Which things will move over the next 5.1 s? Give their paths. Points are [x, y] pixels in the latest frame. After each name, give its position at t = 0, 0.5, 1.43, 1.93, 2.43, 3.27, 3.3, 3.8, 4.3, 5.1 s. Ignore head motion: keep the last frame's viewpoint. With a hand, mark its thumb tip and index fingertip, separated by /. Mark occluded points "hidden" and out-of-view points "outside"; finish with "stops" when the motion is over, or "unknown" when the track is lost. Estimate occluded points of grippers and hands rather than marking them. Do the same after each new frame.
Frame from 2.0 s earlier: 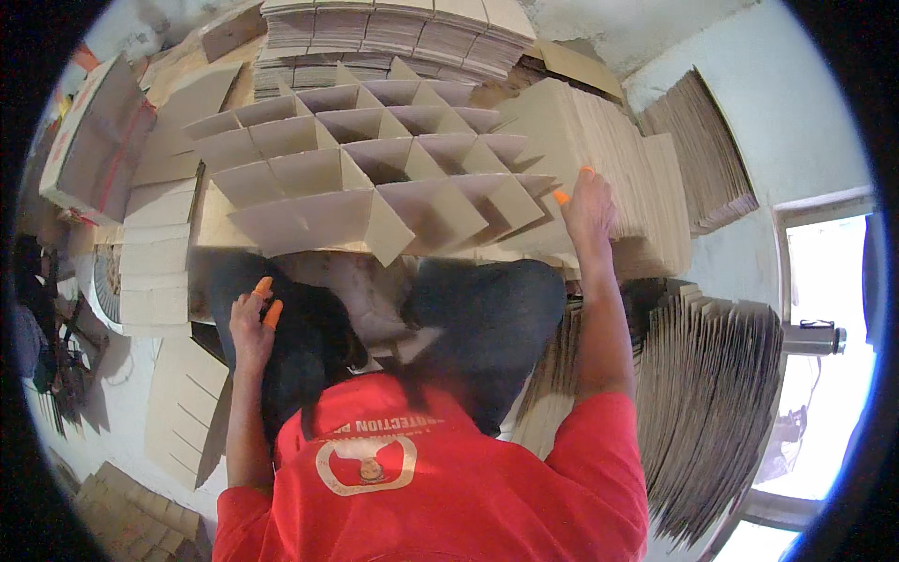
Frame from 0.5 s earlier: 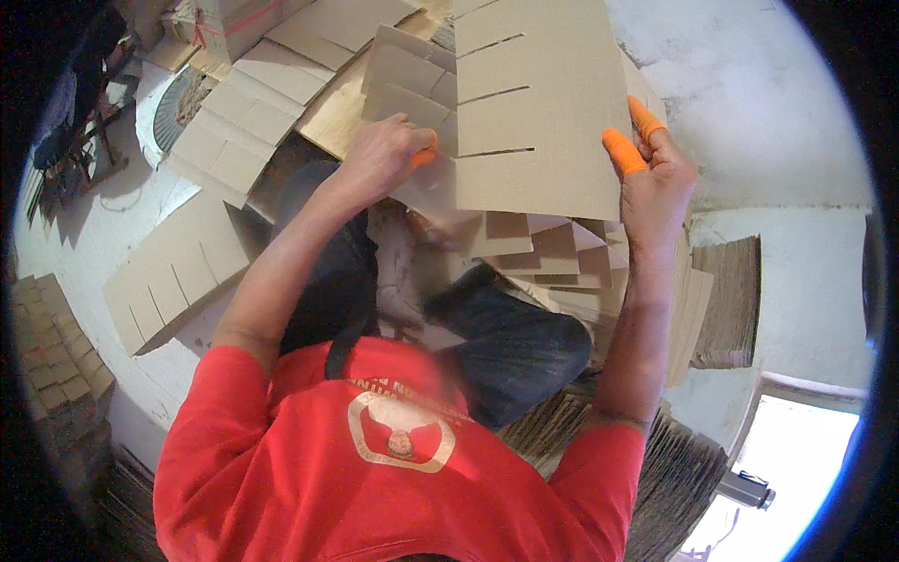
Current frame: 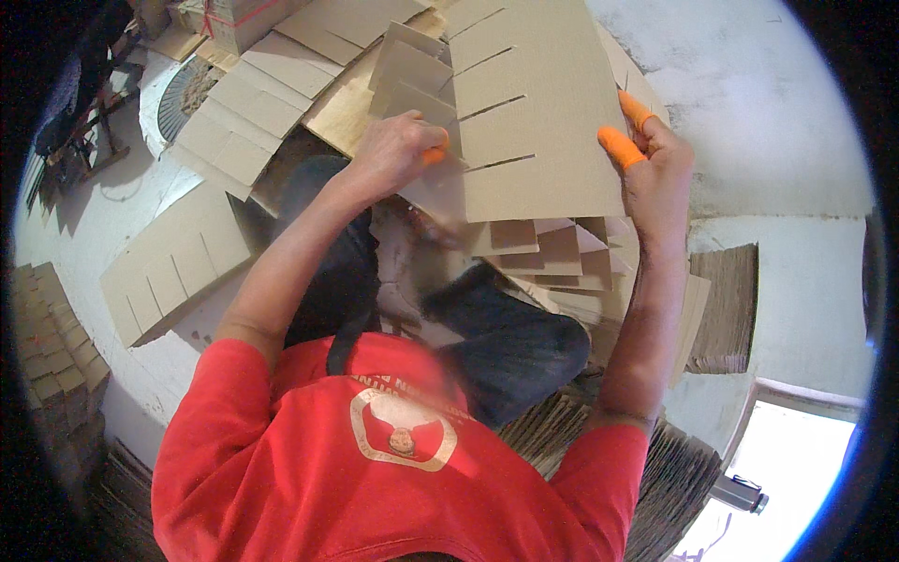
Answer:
cardboard divider grid: [438, 140] [440, 139] [431, 142] [433, 139] [432, 140] [423, 144] [423, 144] [496, 175] [513, 162] [504, 179]
short slotted cardboard sheet: [534, 105] [533, 95] [531, 108] [532, 110] [530, 111] [507, 114] [505, 114] [480, 129] [452, 105] hidden
left hand: [435, 153]/[434, 147] [439, 154]/[437, 148] [429, 73]/[430, 57] [409, 72]/[416, 65] [410, 73]/[415, 66] [410, 70]/[415, 62] [411, 70]/[416, 63] [413, 63]/[418, 52] [379, 21]/[387, 15] [434, 147]/[497, 107]
right hand: [603, 134]/[619, 100] [592, 128]/[613, 94] [593, 157]/[613, 122] [589, 157]/[615, 119] [594, 162]/[617, 122] [568, 137]/[584, 94] [561, 140]/[578, 97] [506, 140]/[513, 103] [472, 147]/[472, 139] [546, 169]/[567, 161]

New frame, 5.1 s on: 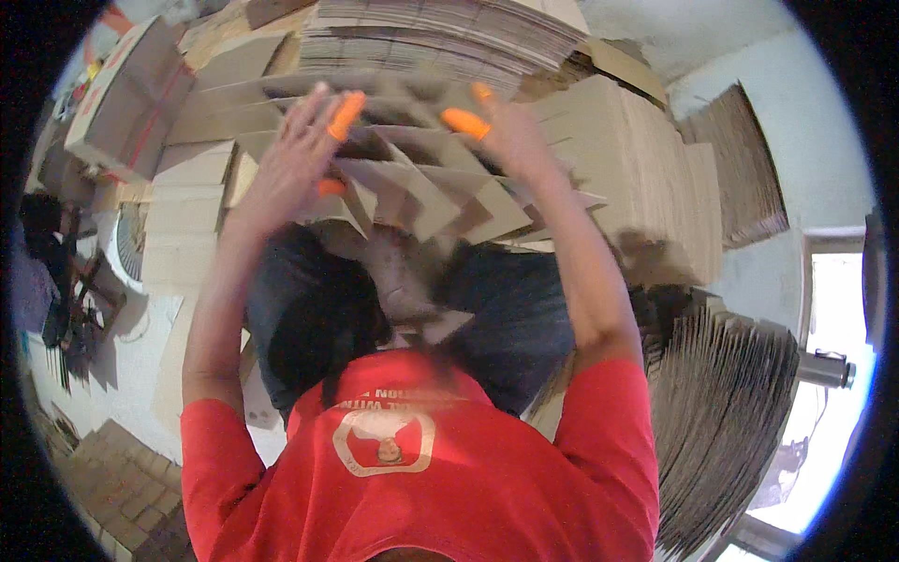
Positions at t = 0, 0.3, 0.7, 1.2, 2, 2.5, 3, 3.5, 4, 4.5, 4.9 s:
cardboard divider grid: [407, 157] [443, 182] [456, 183] [110, 173] [173, 209] [207, 129] stops
short slotted cardboard sheet: [569, 148] [569, 148] [569, 148] [569, 148] [657, 104] [456, 38] [648, 69] [630, 68] [652, 67] [654, 65] [649, 59]
long slotted cardboard strip: outside outside outside outside outside outside outside outside outside [424, 5] [431, 36]
left hand: [326, 169]/[346, 99] [330, 141]/[355, 106] [308, 169]/[341, 139] [127, 188]/[114, 136] [239, 158]/[215, 135] [357, 40]/[386, 47] outside outside [493, 9]/outside [468, 22]/outside [479, 70]/[490, 53]
right hand: [448, 120]/[471, 96] [429, 191]/[418, 145] [464, 190]/[449, 155] [610, 188]/[633, 156] [687, 185]/[705, 175] [553, 110]/[548, 91] [651, 140]/[646, 138] [639, 129]/[633, 132] [638, 129]/[631, 133] [635, 127]/[632, 125] [629, 121]/[624, 123]

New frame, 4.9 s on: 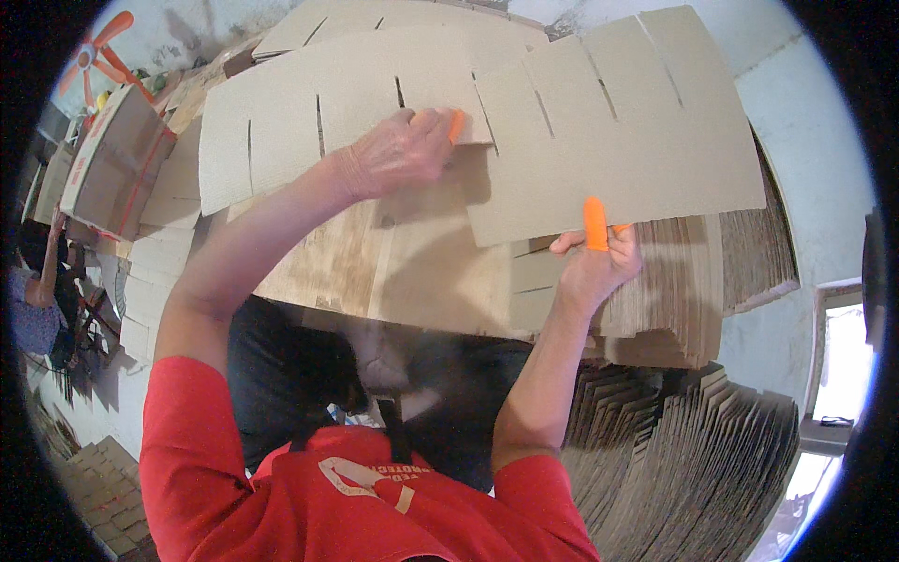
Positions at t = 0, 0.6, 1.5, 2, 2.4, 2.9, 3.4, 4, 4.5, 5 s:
short slotted cardboard sheet: [611, 129] [597, 123] [611, 126] [605, 118] [603, 118] [587, 114] [584, 116] [587, 109] [564, 125] [554, 131]
long slotted cardboard strip: [365, 119] [402, 215] [415, 202] [414, 205] [412, 229] [417, 264] [422, 268] [421, 263] [433, 273] [445, 283]
long slotted cardboard strip: [393, 17] [393, 17] [382, 49] [373, 69] [394, 99] [415, 195] [418, 198] [419, 208] [435, 237] [452, 267]
long slotted cardboard strip: hidden hidden hidden hidden hidden [390, 31] [378, 39] [388, 82] [386, 188] [415, 222]
left hand: [422, 154]/[434, 131] [471, 102]/[467, 47] [452, 77]/[462, 62] [439, 86]/[449, 67] [455, 163]/[460, 148] [470, 63]/[470, 31] [445, 52]/[465, 31] [465, 100]/[487, 80] [472, 257]/[474, 235] [446, 67]/[458, 48]
right hand: [599, 206]/[593, 208] [549, 196]/[550, 220] [564, 201]/[565, 229] [557, 200]/[557, 217] [549, 197]/[551, 223] [537, 216]/[544, 228] [537, 214]/[544, 234] [532, 204]/[547, 233] [545, 202]/[553, 211] [545, 203]/[551, 209]

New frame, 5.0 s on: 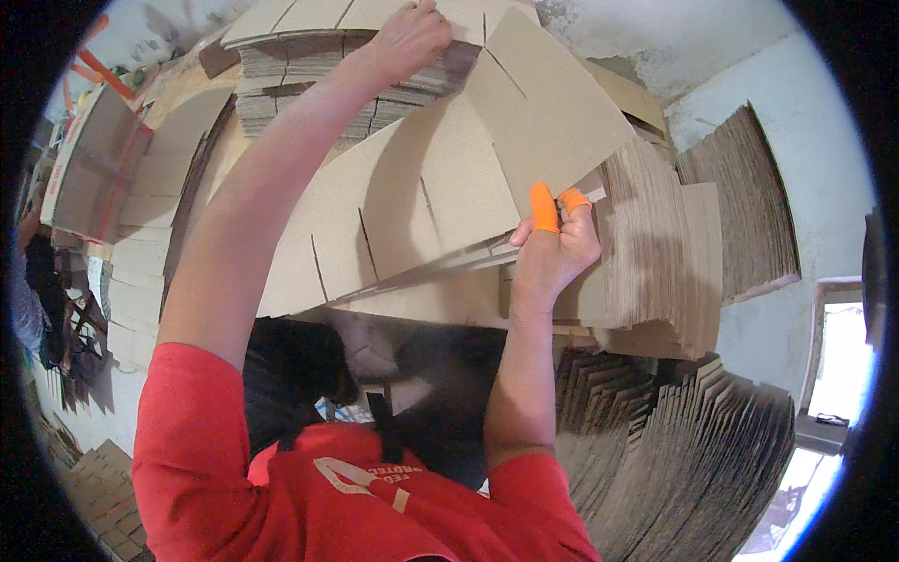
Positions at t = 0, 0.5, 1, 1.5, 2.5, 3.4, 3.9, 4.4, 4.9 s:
short slotted cardboard sheet: [545, 110] [562, 109] [554, 102] [552, 97] [476, 219] [410, 209] [456, 194] [452, 201] [452, 201]
long slotted cardboard strip: [428, 274] [428, 270] [430, 272] [425, 273] [347, 326] [285, 286] [332, 269] stops
long slotted cardboard strip: [428, 266] [431, 264] hidden hidden [284, 358] [217, 293] [273, 256] [280, 264] [280, 264]
long slotted cardboard strip: [393, 211] [402, 202] [399, 209] [394, 211] [307, 275] [231, 244] [274, 206] [247, 215] [247, 215]
long slotted cardboard strip: [365, 14] [348, 15] [331, 44] [314, 53] [321, 213] [243, 202] [279, 160] [294, 148] [294, 148]
left hand: [429, 43]/[441, 23] [461, 25]/[462, 18] [433, 37]/[452, 22] [414, 38]/[433, 17] [301, 307]/[288, 235] [143, 273]/[147, 249] [143, 203]/[171, 177] [132, 213]/[156, 186] [134, 285]/[155, 256]
right hand: [536, 187]/[542, 194] [544, 193]/[555, 195] [544, 191]/[550, 195] [538, 191]/[549, 194] [498, 158]/[500, 154] [447, 305]/[460, 279] [535, 274]/[528, 258] [602, 260]/[620, 245] [619, 251]/[630, 241]

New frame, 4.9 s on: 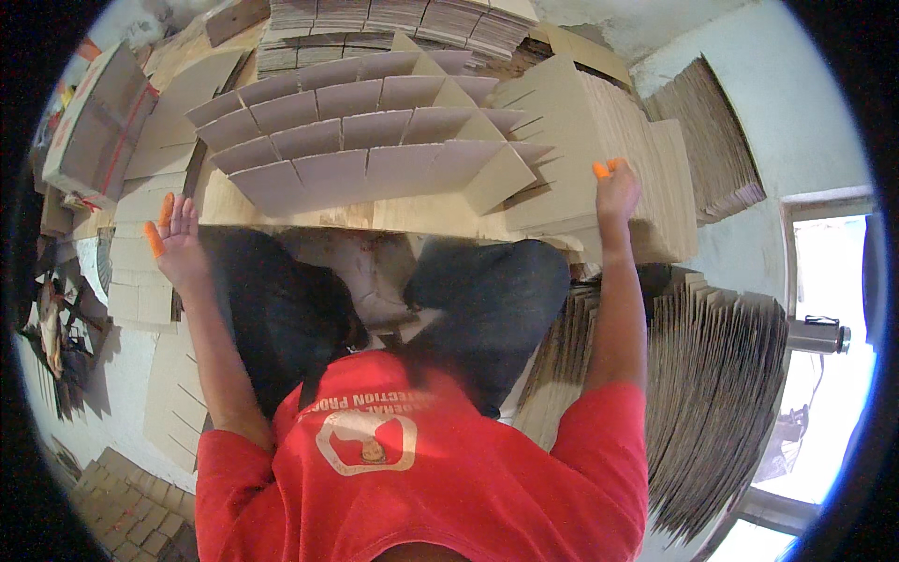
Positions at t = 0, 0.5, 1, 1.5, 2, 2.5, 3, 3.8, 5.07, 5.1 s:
long slotted cardboard strip: [368, 176] [368, 176] [368, 176] [347, 191] [347, 191] [345, 194] stops
long slotted cardboard strip: [358, 132] [358, 132] [358, 132] [358, 132] [358, 132] [358, 132] [326, 147] [344, 142] stops
long slotted cardboard strip: [340, 72] [340, 72] [340, 72] [340, 72] [340, 72] [340, 72] [340, 72] [288, 80] [330, 75] [330, 75]
short slotted cardboard sheet: [551, 140] [584, 124] [628, 106] [505, 91] [497, 88] [475, 91] [478, 82] [426, 91] [415, 135] [415, 135]
short slotted cardboard sheet: hidden hidden [539, 213] [539, 213] [539, 213] [539, 213] [539, 213] hidden [586, 125] [599, 116]
left hand: [147, 226]/[169, 198] [154, 212]/[171, 179] [215, 192]/[213, 167] [379, 176]/[377, 156] [381, 164]/[381, 154] [382, 169]/[381, 158] [383, 127]/[378, 99] [338, 60]/[334, 47] [265, 169]/[256, 137] [262, 173]/[252, 142]
right hand: [603, 172]/[611, 163] [636, 168]/[636, 162] [656, 146]/[667, 153] [590, 116]/[607, 79] [582, 95]/[592, 58] [559, 99]/[571, 62] [572, 98]/[584, 64] [515, 121]/[518, 83] [619, 176]/[629, 165] [627, 174]/[637, 162]

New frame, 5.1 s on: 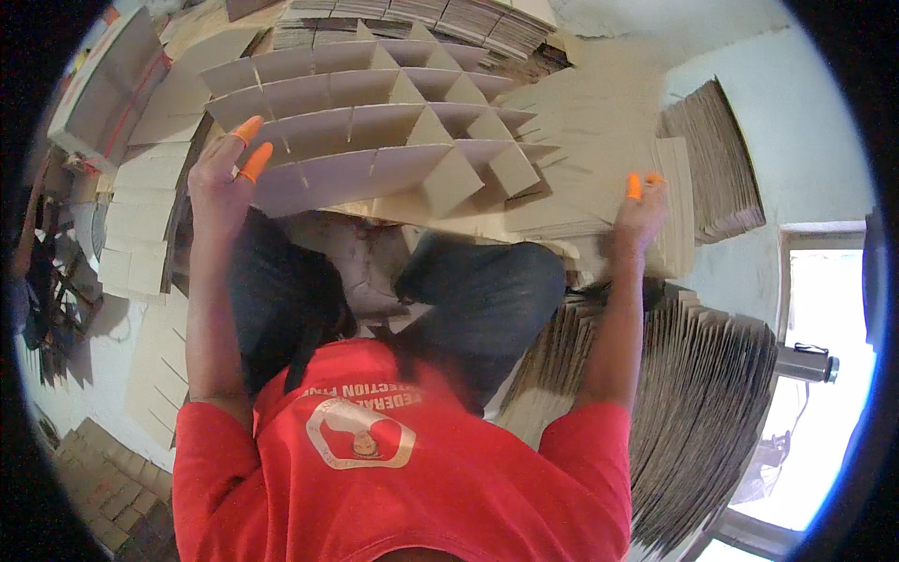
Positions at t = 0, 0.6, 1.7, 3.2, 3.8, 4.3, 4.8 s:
long slotted cardboard strip: [372, 174] [353, 185] [342, 184] [379, 174] [365, 179] [332, 180] [300, 189]
short slotted cardboard sheet: [607, 124] [420, 74] [386, 85] [368, 132] [363, 132] [363, 132] hidden
short slotted cardboard sheet: hidden hidden hidden [548, 144] [582, 128] [448, 52] [344, 81]
left hand: [265, 149]/[258, 117] [324, 178]/[329, 161] [323, 167]/[331, 162] [369, 179]/[388, 123] [288, 165]/[268, 114] [271, 181]/[266, 160] [277, 175]/[272, 165]
right hand: [629, 184]/[641, 173] [517, 80]/[535, 28] [463, 79]/[468, 30] [587, 180]/[605, 169] [624, 171]/[632, 156] [547, 62]/[572, 10] [390, 76]/[396, 27]

